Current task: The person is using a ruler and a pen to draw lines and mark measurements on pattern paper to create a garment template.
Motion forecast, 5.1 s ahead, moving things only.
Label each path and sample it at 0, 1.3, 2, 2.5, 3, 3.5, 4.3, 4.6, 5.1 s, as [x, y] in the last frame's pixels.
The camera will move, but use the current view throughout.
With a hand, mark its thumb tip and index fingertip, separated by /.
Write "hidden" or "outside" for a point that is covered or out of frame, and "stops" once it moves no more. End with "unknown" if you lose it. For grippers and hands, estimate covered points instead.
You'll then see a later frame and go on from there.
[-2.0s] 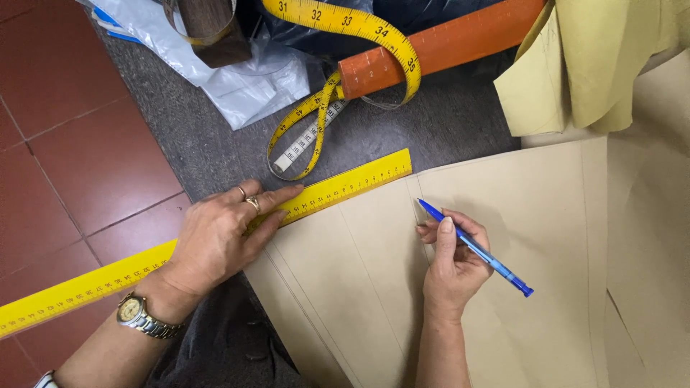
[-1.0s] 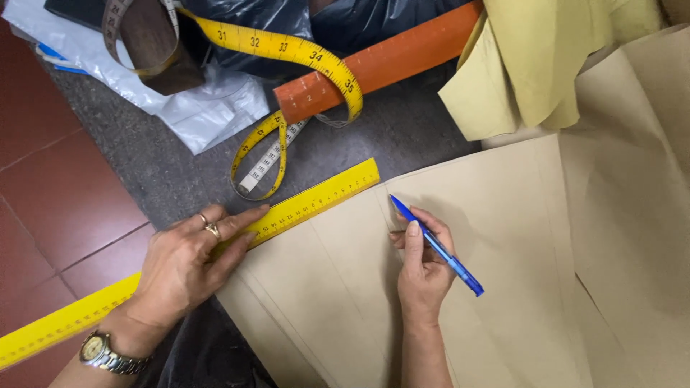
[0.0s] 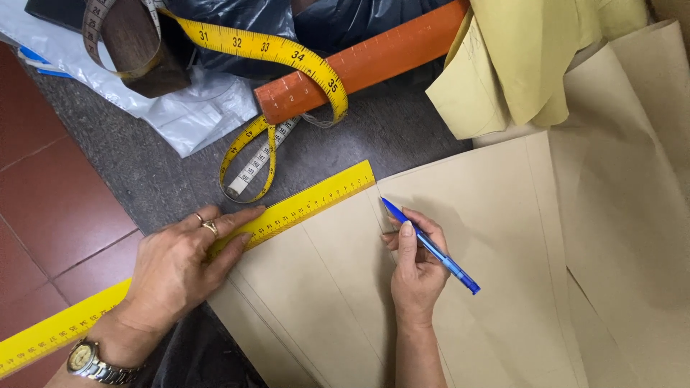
long yellow ruler: [175, 272] [156, 281] [172, 276] [157, 284] [154, 287] [171, 279] [9, 190] [50, 323] [50, 354]
blue pen: [430, 246] [435, 242] [434, 223] [434, 221] [434, 222] [431, 220] [395, 296] [359, 329] [388, 316]
yellow and white tape measure: [264, 105] [264, 105] [264, 105] [264, 105] [264, 105] [264, 105] [185, 80] [147, 145] [147, 145]
left hand: [242, 241]/[256, 207] [243, 238]/[257, 206] [243, 242]/[258, 209] [245, 241]/[258, 210] [246, 240]/[259, 211] [244, 241]/[259, 209] [7, 183]/[15, 145] [122, 283]/[136, 246] [144, 297]/[168, 261]
right hand: [406, 226]/[404, 212] [413, 222]/[410, 211] [411, 206]/[405, 196] [410, 205]/[405, 197] [408, 204]/[406, 197] [406, 204]/[401, 196] [369, 270]/[358, 252] [335, 308]/[329, 287] [363, 293]/[358, 266]

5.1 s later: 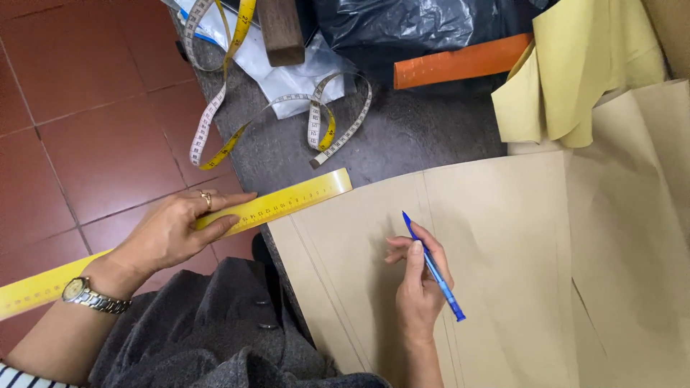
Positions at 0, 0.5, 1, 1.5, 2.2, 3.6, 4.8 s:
long yellow ruler: [162, 246] [169, 246] [152, 247] [142, 247] [173, 234] [153, 240] [147, 250]
blue pen: [433, 266] [434, 263] [376, 247] [337, 237] [342, 236] [339, 235] [336, 237]
left hand: [233, 221]/[254, 197] [240, 221]/[259, 194] [240, 217]/[256, 199] [240, 214]/[256, 196] [241, 214]/[260, 195] [240, 213]/[259, 195] [214, 220]/[231, 197]
right hand: [417, 244]/[411, 226] [418, 240]/[408, 228] [350, 229]/[349, 221] [310, 223]/[305, 221] stops

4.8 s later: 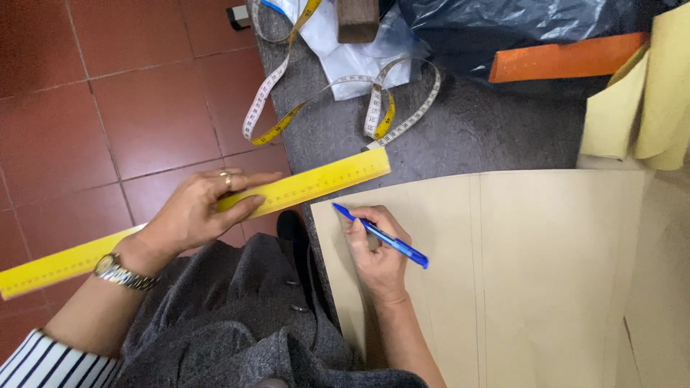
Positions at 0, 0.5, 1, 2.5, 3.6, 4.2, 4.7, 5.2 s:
long yellow ruler: [194, 223] [31, 213] [294, 291] [373, 355] outside outside outside outside
blue pen: [381, 235] [378, 331] outside outside outside outside outside outside
left hand: [259, 201]/[278, 179] outside [247, 230]/[237, 233] [318, 188]/[312, 183] [331, 240]/[321, 232] [359, 300]/[348, 293] [340, 264]/[329, 256] [326, 246]/[317, 241]
right hand: [358, 217]/[352, 215] [364, 312]/[351, 296] outside outside outside outside stops

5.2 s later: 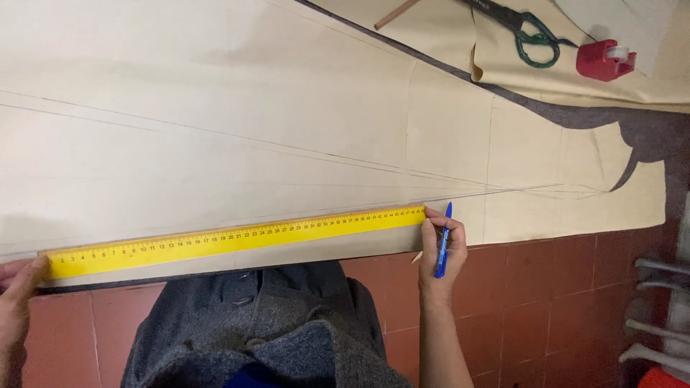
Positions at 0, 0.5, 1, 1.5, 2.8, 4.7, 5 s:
long yellow ruler: [237, 239] [245, 237] [258, 238] [259, 239] [258, 238] [237, 243] [248, 256]
blue pen: [444, 240] [441, 241] [436, 241] [437, 241] [441, 241] [447, 242] [449, 275]
left hand: [43, 256]/[44, 262] [39, 259]/[30, 266] [44, 265]/[36, 269] stops
right hand: [427, 222]/[432, 221] [424, 223]/[429, 224] [422, 224]/[428, 224] [422, 225]/[428, 224] [425, 224]/[431, 225] [431, 224]/[436, 224] [435, 252]/[440, 255]

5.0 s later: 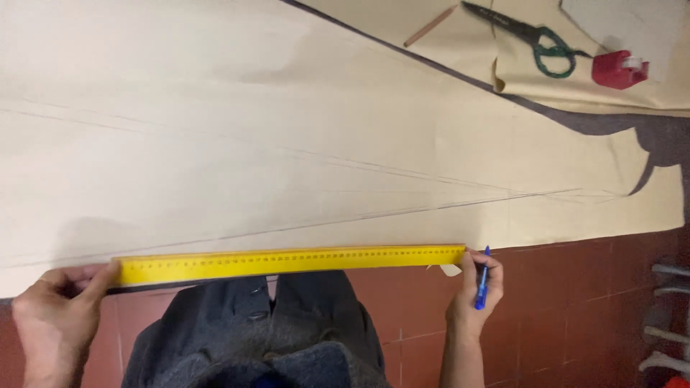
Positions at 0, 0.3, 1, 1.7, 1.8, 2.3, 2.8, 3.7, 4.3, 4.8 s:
long yellow ruler: [293, 261] [322, 252] [419, 234] [419, 232] [417, 233] [413, 232] [414, 231] [355, 264] [244, 292] [352, 248]
blue pen: [483, 278] [504, 259] [566, 239] [563, 232] [564, 233] [557, 231] [555, 229] [531, 223] [511, 211] [462, 162]
left hand: [111, 263]/[105, 272] [143, 263]/[134, 270] [263, 248]/[257, 256] [266, 249]/[260, 256] [265, 249]/[259, 256] [264, 249]/[259, 257] [264, 248]/[258, 258] [231, 292]/[229, 293] [248, 283]/[249, 291] [360, 267]/[337, 247]
right hand: [468, 257]/[473, 259] [488, 237]/[495, 240] [548, 223]/[554, 225] [543, 218]/[551, 219] [543, 217]/[551, 219] [540, 215]/[544, 217] [535, 212]/[540, 216] [502, 217]/[510, 214] [489, 203]/[480, 196] [436, 163]/[426, 155]

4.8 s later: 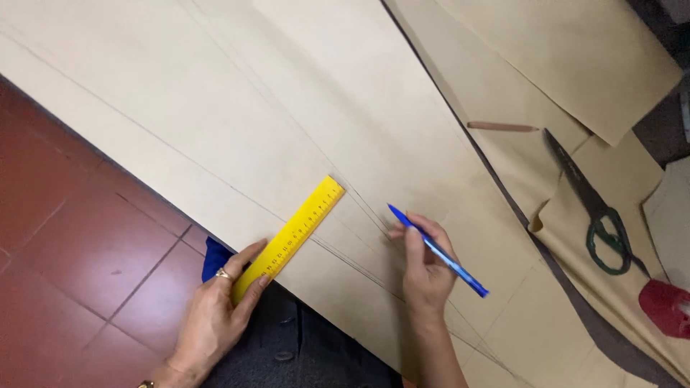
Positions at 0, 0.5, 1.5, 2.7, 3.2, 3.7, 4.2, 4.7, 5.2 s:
long yellow ruler: [275, 257] [287, 253] stops
blue pen: [438, 250] [415, 227] stops
right hand: [412, 232]/[408, 218] [380, 210]/[383, 198] stops

